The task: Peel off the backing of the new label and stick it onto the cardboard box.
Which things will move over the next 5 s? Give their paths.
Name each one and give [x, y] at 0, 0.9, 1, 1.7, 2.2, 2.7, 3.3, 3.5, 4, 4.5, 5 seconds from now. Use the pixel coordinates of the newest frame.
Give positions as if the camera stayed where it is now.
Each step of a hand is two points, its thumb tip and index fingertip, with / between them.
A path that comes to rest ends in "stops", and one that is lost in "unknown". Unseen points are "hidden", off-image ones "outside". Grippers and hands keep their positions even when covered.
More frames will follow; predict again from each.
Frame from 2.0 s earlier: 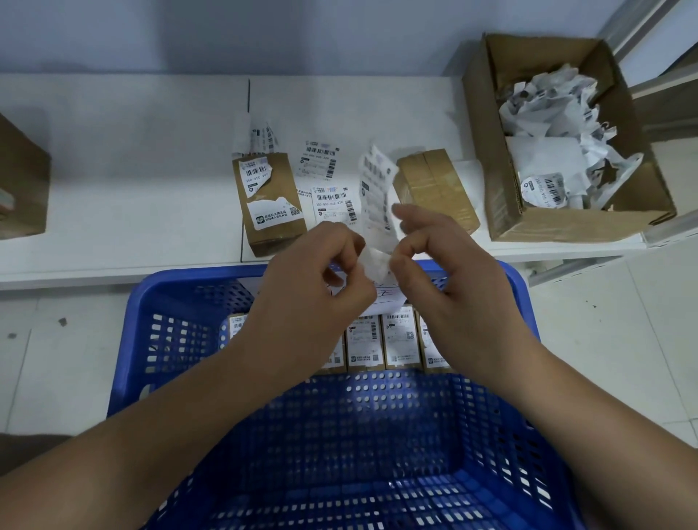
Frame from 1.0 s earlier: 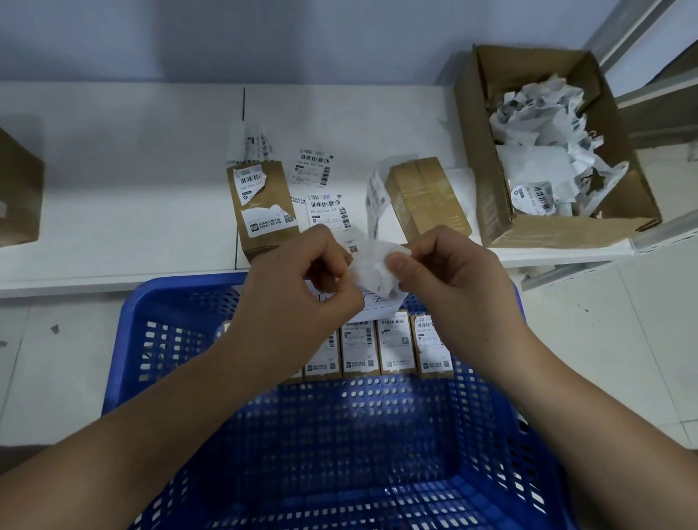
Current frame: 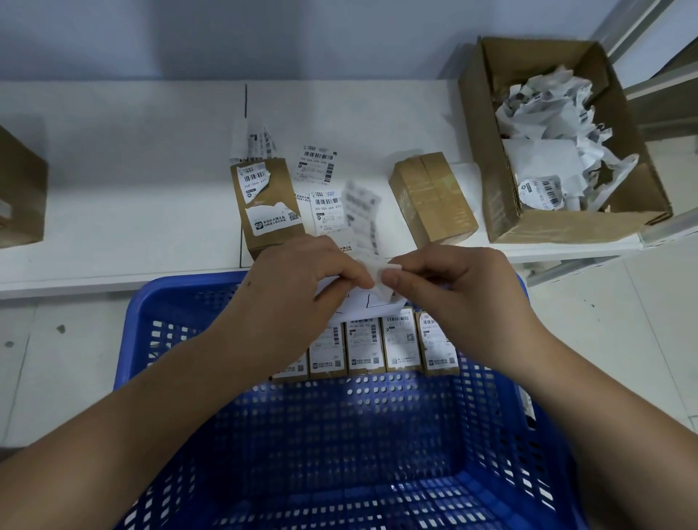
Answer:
white printed shipping label: [365, 235] [388, 217] [385, 231] [366, 207] [342, 200] [356, 217] [384, 237] [373, 235] [364, 230] [376, 237] [379, 235]
left hand: [353, 276]/[372, 276] [368, 269]/[369, 261] [368, 273]/[376, 265] [346, 257]/[347, 245] [351, 256]/[346, 244] [355, 267]/[354, 240] [365, 265]/[361, 252] [378, 266]/[366, 258] [359, 266]/[351, 246] [350, 279]/[352, 255] [350, 280]/[353, 263]
right hand: [389, 273]/[387, 282] [401, 259]/[399, 265] [397, 268]/[394, 272] [381, 262]/[374, 262] [361, 298]/[358, 253] [380, 251]/[381, 252] [408, 250]/[414, 253] [393, 246]/[402, 253] [384, 241]/[407, 271] [400, 242]/[428, 264] [409, 241]/[417, 252]

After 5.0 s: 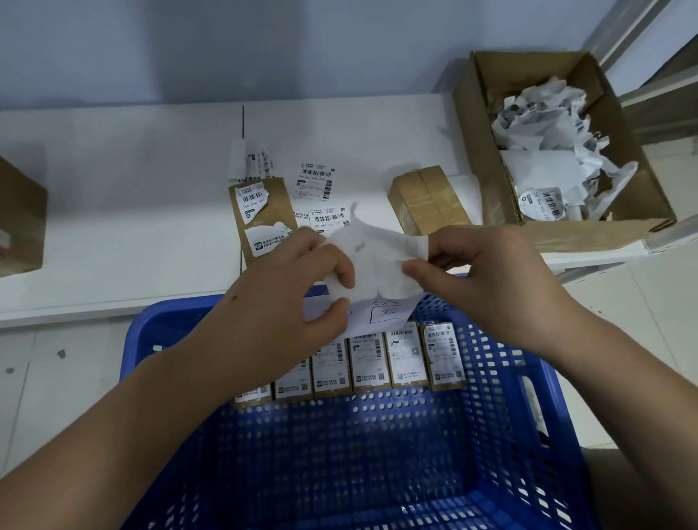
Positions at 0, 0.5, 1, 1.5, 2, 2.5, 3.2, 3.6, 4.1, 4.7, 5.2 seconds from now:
white printed shipping label: [380, 256] [370, 270] [374, 273] [384, 273] [395, 275] [466, 244] [416, 274] [407, 269] [409, 283] [424, 250] [571, 180]
white label backing paper: [338, 282] [329, 288] [341, 291] [328, 292] [313, 282] [290, 272] [345, 280] [332, 284] [329, 299] [321, 267] [365, 221]
left hand: [351, 303]/[354, 287] [356, 297]/[339, 282] [342, 289]/[337, 289] [333, 286]/[336, 286] [323, 277]/[325, 276] [295, 263]/[301, 251] [360, 273]/[350, 227] [339, 277]/[340, 272] [338, 275]/[335, 295] [301, 246]/[303, 267] [345, 212]/[377, 206]
right hand: [410, 262]/[419, 271] [390, 279]/[419, 297] [399, 272]/[434, 298] [415, 272]/[448, 295] [439, 268]/[466, 290] [512, 244]/[540, 269] [453, 270]/[472, 288] [446, 265]/[463, 280] [464, 270]/[463, 281] [480, 257]/[489, 280] [601, 193]/[615, 230]

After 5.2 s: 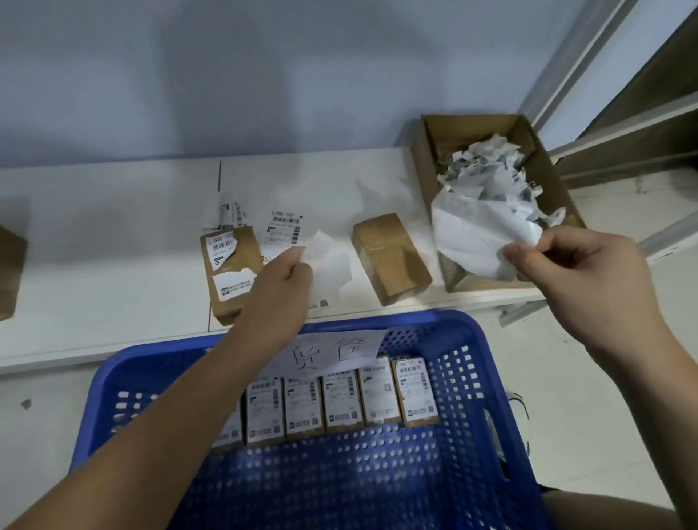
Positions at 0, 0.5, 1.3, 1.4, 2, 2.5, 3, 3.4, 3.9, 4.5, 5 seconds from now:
white printed shipping label: [482, 234] [636, 206] [640, 203] [634, 202] [366, 245] [276, 289] [309, 296] [318, 302] [336, 298] [416, 256] [409, 259]
white label backing paper: [325, 266] [491, 217] [506, 233] [492, 225] stops
left hand: [299, 261]/[326, 255] [478, 214]/[479, 206] [506, 212]/[501, 215] [502, 209]/[499, 210] [352, 252]/[373, 234] [287, 310]/[279, 277] [310, 343]/[303, 284] [314, 348]/[312, 284] [321, 323]/[331, 288] [389, 256]/[383, 196] [389, 289]/[379, 192]
right hand: [506, 245]/[519, 275] [660, 227]/[662, 253] [665, 227]/[666, 256] [660, 227]/[661, 256] [405, 287]/[399, 283] [302, 350]/[297, 328] [332, 303]/[335, 251] [342, 318]/[329, 272] [347, 332]/[348, 238] [428, 286]/[421, 226] [425, 289]/[428, 198]

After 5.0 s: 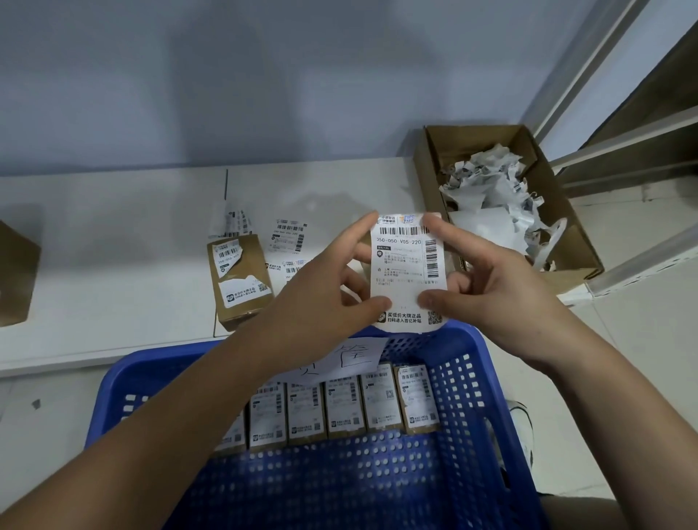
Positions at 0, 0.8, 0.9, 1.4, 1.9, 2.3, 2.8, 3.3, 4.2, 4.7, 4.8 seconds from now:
white printed shipping label: [407, 272] [479, 240] [480, 240] [339, 297] [290, 344] [284, 342] [291, 345] [284, 345] [280, 348] [277, 344] [276, 343]
small taped cardboard box: hidden [396, 262] [395, 265] [285, 322] [270, 355] [271, 344] [270, 344] [268, 345] [269, 345] [264, 335] [264, 336]
left hand: [387, 301]/[378, 207] [423, 267]/[371, 224] [424, 270]/[385, 224] [288, 284]/[227, 211] [247, 291]/[262, 270] [260, 316]/[273, 269] [261, 314]/[265, 275] [250, 285]/[263, 277] [238, 275]/[258, 277] [229, 281]/[249, 271] [228, 283]/[248, 271]
right hand: [422, 302]/[425, 213] [472, 264]/[517, 187] [473, 261]/[521, 185] [350, 328]/[373, 221] [305, 384]/[319, 269] [298, 379]/[310, 266] [299, 380]/[312, 274] [293, 381]/[304, 275] [288, 382]/[302, 275] [295, 374]/[299, 273] [293, 374]/[297, 272]

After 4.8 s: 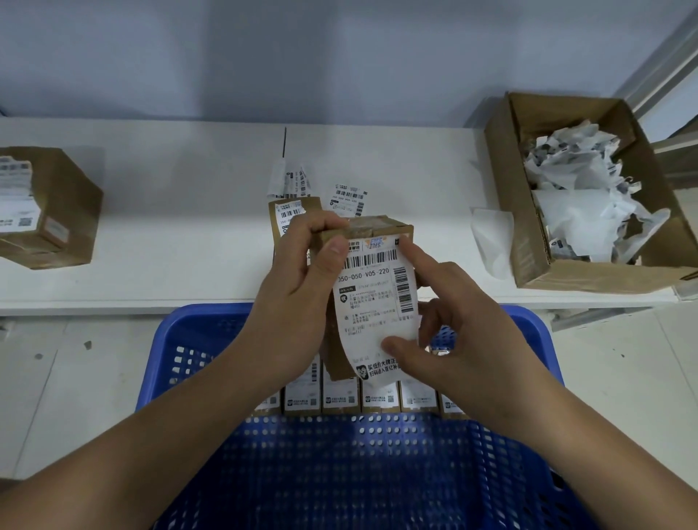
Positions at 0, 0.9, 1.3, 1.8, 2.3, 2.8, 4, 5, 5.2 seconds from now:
white printed shipping label: [376, 308] [396, 353] [399, 363] [389, 352] [416, 298] [404, 264] [402, 258] [403, 256] [397, 256]
small taped cardboard box: [369, 298] [396, 353] [398, 362] [389, 353] [414, 304] [403, 270] [402, 263] [403, 262] [397, 262]
left hand: [338, 236]/[352, 226] [394, 272]/[378, 264] [387, 276]/[407, 265] [387, 276]/[387, 249] [399, 302]/[404, 251] [392, 320]/[369, 204] [390, 305]/[366, 191] [392, 308]/[371, 198] [390, 301]/[371, 205]
right hand: [385, 344]/[401, 233] [399, 314]/[416, 242] [430, 271]/[404, 243] [377, 362]/[424, 227] [426, 282]/[457, 208] [416, 330]/[438, 200] [418, 323]/[424, 205] [401, 329]/[417, 230] [401, 328]/[415, 219]

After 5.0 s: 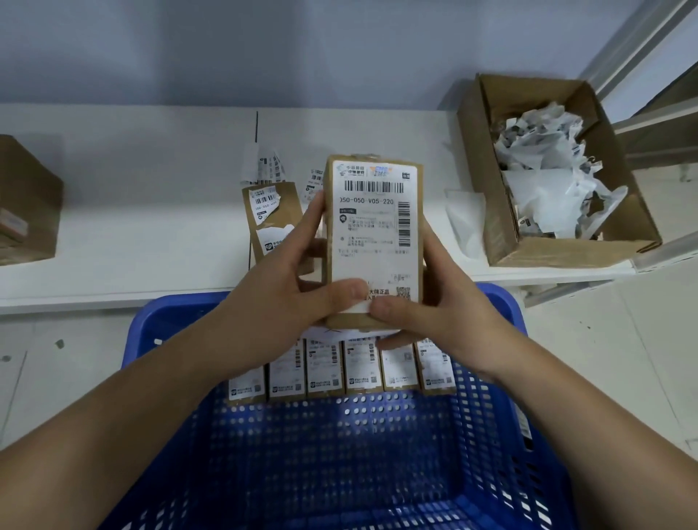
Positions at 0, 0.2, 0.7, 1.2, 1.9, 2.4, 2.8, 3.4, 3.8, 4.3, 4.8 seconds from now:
white printed shipping label: [375, 236] [369, 236] [371, 242] [339, 278] [322, 299] [365, 346] [364, 340] [389, 252] [366, 278] [382, 260] [425, 209]
small taped cardboard box: [375, 242] [369, 242] [371, 251] [339, 285] [324, 303] [365, 352] [364, 344] [389, 258] [367, 284] [380, 272] [421, 219]
left hand: [365, 287]/[342, 179] [364, 279]/[342, 186] [362, 299]/[354, 206] [322, 226]/[308, 218] [324, 219]/[323, 217] [362, 256]/[371, 259] [340, 240]/[368, 249] [379, 311]/[363, 203] [356, 320]/[322, 208] [370, 325]/[367, 253] [303, 284]/[292, 238]
right hand: [375, 307]/[389, 210] [375, 305]/[386, 199] [398, 311]/[384, 219] [382, 350]/[371, 235] [367, 363]/[362, 244] [372, 284]/[369, 252] [385, 278]/[390, 218] [393, 297]/[413, 193] [399, 282]/[383, 230] [354, 306]/[391, 225] [396, 235]/[433, 191]

